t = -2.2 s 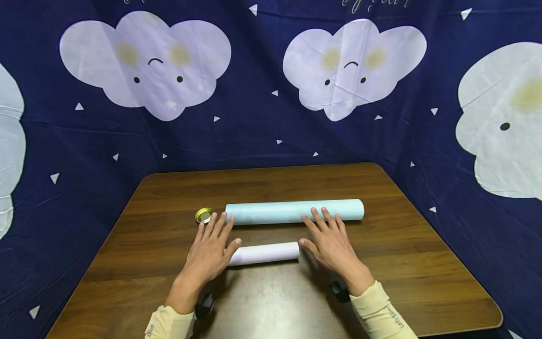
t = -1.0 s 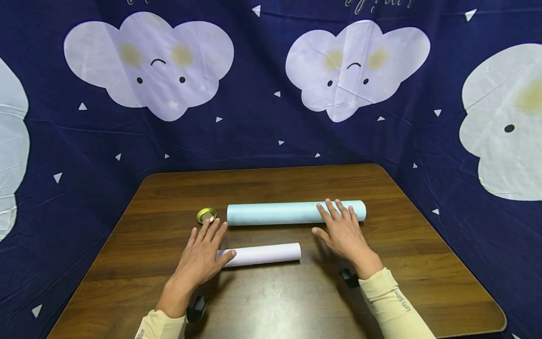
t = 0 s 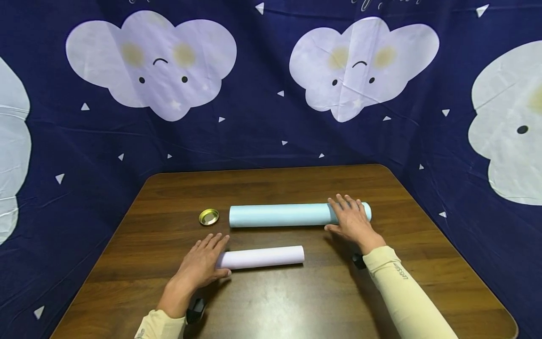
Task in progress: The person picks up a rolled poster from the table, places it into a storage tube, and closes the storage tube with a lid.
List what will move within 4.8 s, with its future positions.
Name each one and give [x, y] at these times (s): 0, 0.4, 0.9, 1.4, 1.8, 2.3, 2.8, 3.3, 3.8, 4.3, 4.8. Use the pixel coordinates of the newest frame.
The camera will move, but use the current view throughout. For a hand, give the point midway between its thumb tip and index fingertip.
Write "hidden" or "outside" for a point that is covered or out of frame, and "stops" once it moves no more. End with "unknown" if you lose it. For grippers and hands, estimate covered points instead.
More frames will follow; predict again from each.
white rolled poster: [249, 258] [249, 258] [249, 258] [250, 258] [251, 258] [248, 257] [239, 253] [226, 243] [190, 226] [176, 220] [173, 218]
light blue storage tube: [300, 215] [300, 215] [300, 215] [300, 215] [300, 215] [300, 215] [300, 214] [301, 214] [306, 210] [314, 203] [318, 199]
left hand: [229, 255] [229, 260] [230, 261] [230, 262] [232, 261] [228, 261] [220, 256] [209, 246] [174, 233] [159, 227] [156, 224]
right hand: [328, 214] [329, 214] [328, 215] [328, 213] [328, 214] [326, 213] [327, 214] [327, 214] [331, 211] [343, 203] [350, 198]

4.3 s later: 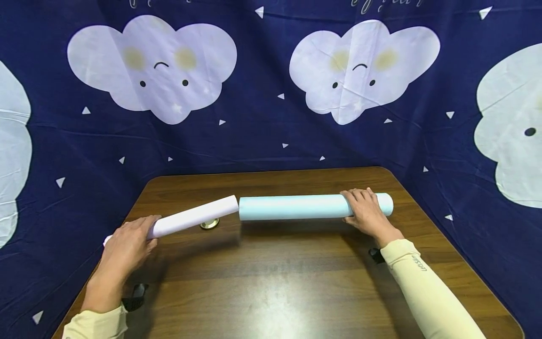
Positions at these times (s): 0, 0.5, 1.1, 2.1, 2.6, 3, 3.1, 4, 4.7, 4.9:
white rolled poster: [174, 223] [170, 221] [179, 218] [214, 214] [227, 213] [232, 214] [232, 214] [227, 215] stops
light blue storage tube: [315, 206] [319, 202] [320, 202] [317, 203] [314, 203] [317, 204] [317, 204] [325, 204] stops
left hand: [157, 230] [154, 227] [165, 223] [199, 216] [221, 214] [232, 214] [233, 214] [214, 214] [201, 219] [200, 220]
right hand: [344, 207] [352, 202] [352, 201] [350, 201] [348, 201] [351, 201] [351, 201] [359, 202] stops

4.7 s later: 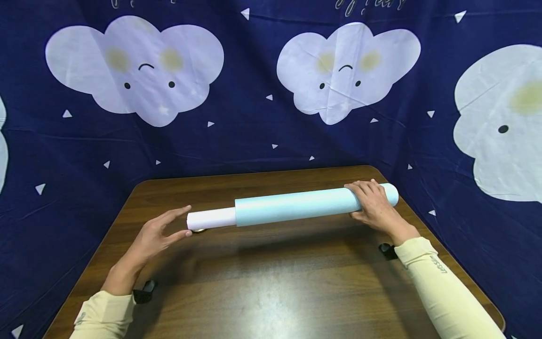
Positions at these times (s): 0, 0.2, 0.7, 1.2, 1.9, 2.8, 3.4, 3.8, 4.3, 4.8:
white rolled poster: [215, 218] [216, 218] [216, 217] [220, 217] [228, 217] hidden hidden hidden hidden hidden
left hand: [190, 222] [189, 223] [195, 222] [210, 220] [228, 218] [237, 219] [224, 215] [205, 211] [195, 210] [197, 213]

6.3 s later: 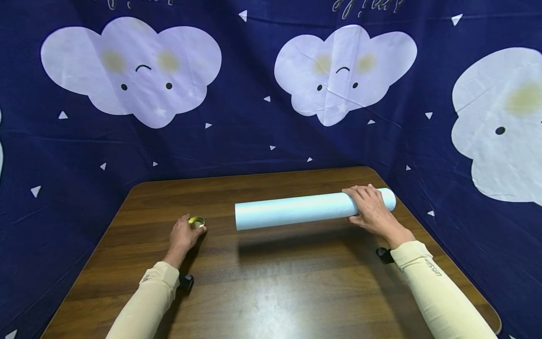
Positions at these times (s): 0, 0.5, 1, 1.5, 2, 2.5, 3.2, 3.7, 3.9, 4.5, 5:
round gold metal lid: [196, 223] [186, 212] [192, 211] [209, 213] [220, 215] [228, 218] [231, 220] [232, 220] [232, 220] [233, 219] hidden
left hand: [195, 222] [187, 209] [193, 207] [210, 212] [221, 214] [229, 216] [232, 218] [235, 218] [235, 219] [236, 218] [232, 216]

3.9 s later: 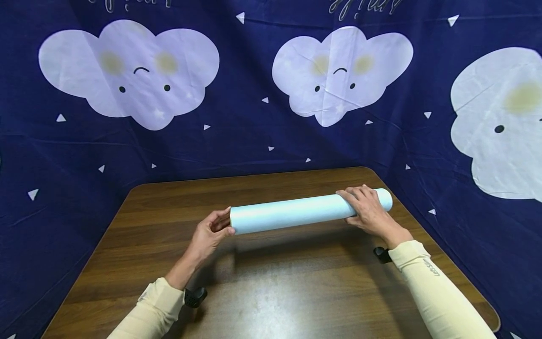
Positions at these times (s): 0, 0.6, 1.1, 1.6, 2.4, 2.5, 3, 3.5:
light blue storage tube: [312, 210] [313, 209] [310, 207] [298, 212] [276, 222] [274, 224] [270, 226] [270, 225]
left hand: [234, 220] [234, 219] [231, 217] [234, 223] [220, 229] [219, 230] stops
right hand: [342, 207] [343, 206] [342, 204] [331, 209] [303, 219] [301, 220] [296, 223] [295, 223]

